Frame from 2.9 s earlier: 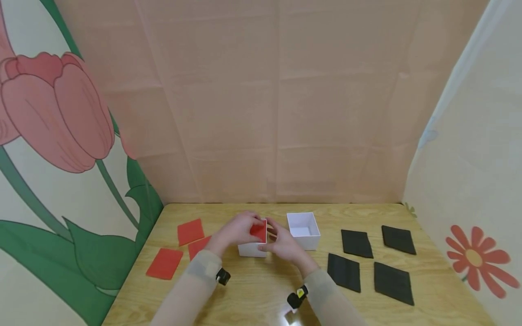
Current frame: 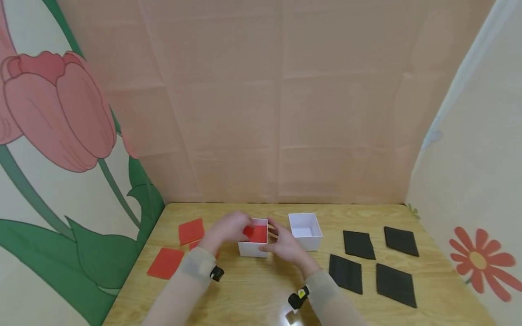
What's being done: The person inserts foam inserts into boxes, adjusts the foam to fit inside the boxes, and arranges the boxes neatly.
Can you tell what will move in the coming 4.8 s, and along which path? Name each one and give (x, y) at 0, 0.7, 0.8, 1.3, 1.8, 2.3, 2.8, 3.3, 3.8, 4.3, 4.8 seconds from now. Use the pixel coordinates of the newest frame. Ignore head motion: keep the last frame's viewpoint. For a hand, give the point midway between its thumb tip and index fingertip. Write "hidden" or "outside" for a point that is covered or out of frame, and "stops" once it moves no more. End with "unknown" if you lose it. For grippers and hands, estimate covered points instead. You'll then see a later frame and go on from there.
red foam square: (194, 245) (194, 245) (194, 245) (194, 245) (194, 245) (194, 245) (194, 245) (194, 245) (207, 258) stops
left hand: (262, 235) (261, 237) (261, 236) (261, 232) (262, 233) (264, 230) (250, 219) (229, 228) (215, 246) (214, 249) (214, 251)

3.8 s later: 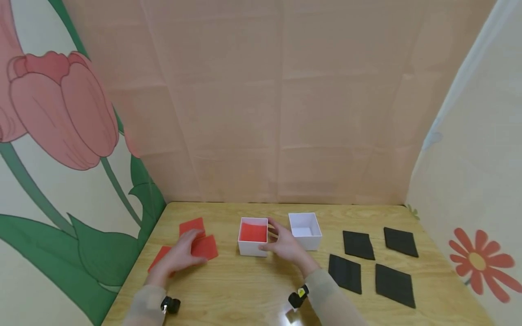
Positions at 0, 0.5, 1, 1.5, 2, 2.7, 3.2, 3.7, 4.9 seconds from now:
red foam square: (204, 248) (204, 248) (202, 249) (202, 249) (204, 249) (208, 249) (207, 248) (211, 243) (235, 227)
left hand: (215, 245) (214, 248) (214, 250) (214, 250) (214, 251) (216, 251) (216, 249) (220, 246) (242, 233)

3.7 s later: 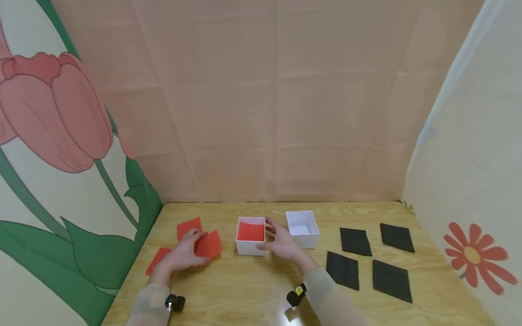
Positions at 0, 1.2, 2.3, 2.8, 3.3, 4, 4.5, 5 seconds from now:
red foam square: (207, 245) (230, 231) (247, 228) (250, 227) stops
left hand: (218, 246) (240, 233) (257, 229) (259, 229) (261, 228) (261, 229) (261, 229) (267, 228)

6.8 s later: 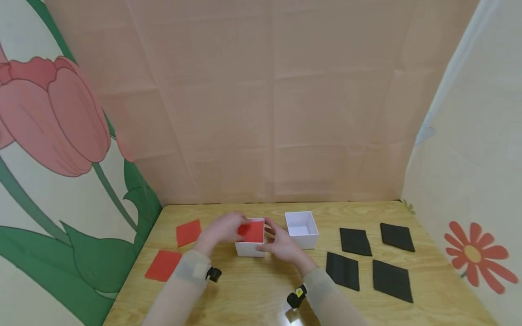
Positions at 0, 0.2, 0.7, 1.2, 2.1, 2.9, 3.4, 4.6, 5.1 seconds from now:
left hand: (258, 232) (261, 231) (271, 233) (268, 233) (260, 236) (261, 235) (251, 223) (190, 255) (180, 265)

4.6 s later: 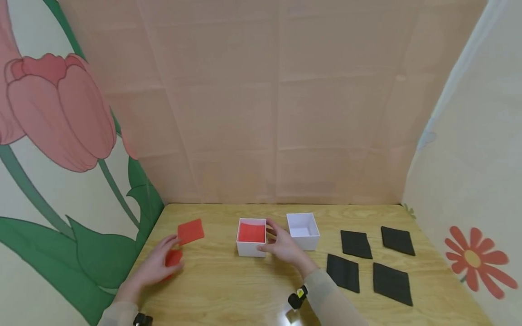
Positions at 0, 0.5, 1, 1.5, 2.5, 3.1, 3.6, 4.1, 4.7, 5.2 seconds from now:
red foam square: (171, 259) (168, 263) (168, 264) (168, 265) (191, 251) (239, 233) (249, 229) stops
left hand: (192, 253) (181, 263) (178, 265) (179, 267) (203, 253) (250, 235) (260, 231) (264, 229) (264, 227) (265, 232)

